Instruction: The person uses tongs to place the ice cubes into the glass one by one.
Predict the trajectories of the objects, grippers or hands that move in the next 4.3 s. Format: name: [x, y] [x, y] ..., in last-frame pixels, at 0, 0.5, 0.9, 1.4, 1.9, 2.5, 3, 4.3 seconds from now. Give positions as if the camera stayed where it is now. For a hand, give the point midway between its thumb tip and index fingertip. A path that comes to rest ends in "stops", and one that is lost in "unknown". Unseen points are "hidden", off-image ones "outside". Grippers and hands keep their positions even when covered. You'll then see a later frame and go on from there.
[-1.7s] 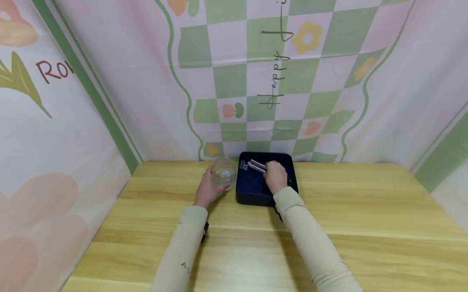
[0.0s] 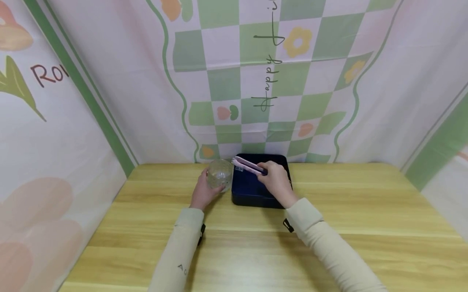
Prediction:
pink tongs: [249, 166] [239, 172] [238, 174] [243, 163] [254, 164] [253, 169] stops
clear ice cube: [234, 160] [222, 167] hidden hidden hidden hidden hidden hidden
right hand: [267, 170] [257, 175] [254, 176] [259, 167] [271, 167] [271, 171] stops

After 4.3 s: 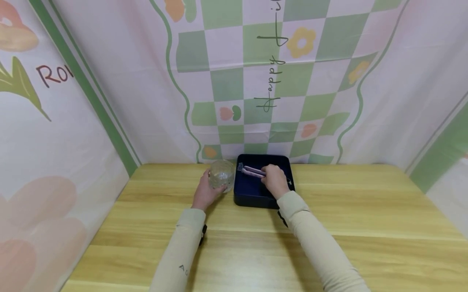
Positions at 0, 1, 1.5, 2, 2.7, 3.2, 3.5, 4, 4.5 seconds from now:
pink tongs: [254, 172] [261, 161] [247, 164] [240, 172] [243, 166] [255, 164] [254, 167] [251, 170] [250, 170]
clear ice cube: [244, 170] [244, 156] [229, 162] [223, 170] hidden hidden hidden hidden hidden
right hand: [272, 174] [278, 165] [265, 168] [257, 175] [260, 169] [273, 167] [272, 168] [269, 171] [268, 171]

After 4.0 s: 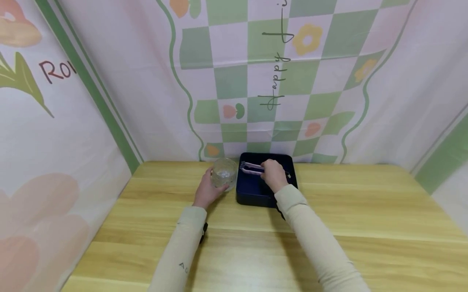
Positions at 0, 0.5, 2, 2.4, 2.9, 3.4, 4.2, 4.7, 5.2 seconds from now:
pink tongs: [254, 169] [253, 169] [258, 166] [259, 159] [248, 162] [244, 168] [250, 159] [257, 162] [254, 166]
clear ice cube: [242, 167] [242, 167] [246, 163] [245, 154] [231, 158] [227, 165] hidden hidden hidden
right hand: [272, 170] [271, 170] [276, 170] [277, 163] [265, 166] [260, 170] [267, 163] [274, 166] [271, 172]

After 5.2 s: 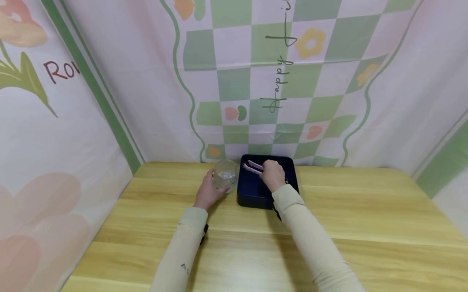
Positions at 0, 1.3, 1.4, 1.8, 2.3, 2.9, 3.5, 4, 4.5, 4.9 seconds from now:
pink tongs: [255, 168] [254, 170] [254, 170] [257, 170] [264, 167] [266, 165] [264, 159] [249, 167] [244, 175] [243, 175]
clear ice cube: [244, 165] [245, 166] [246, 166] [248, 166] [253, 162] [255, 159] [249, 152] [233, 161] [228, 169] hidden
right hand: [272, 174] [271, 176] [271, 177] [273, 176] [279, 174] [284, 172] [280, 166] [266, 173] [261, 179] [260, 180]

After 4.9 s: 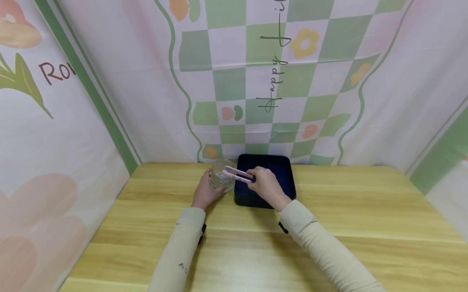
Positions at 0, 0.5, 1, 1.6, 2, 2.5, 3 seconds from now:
pink tongs: [240, 174] [243, 170] [261, 155] [294, 148] [310, 156] [317, 176] [317, 180]
left hand: [229, 178] [228, 178] [228, 178] [228, 178] [221, 181] [213, 178] [212, 178]
right hand: [256, 179] [261, 175] [279, 161] [313, 156] [325, 165] [329, 185] [329, 192]

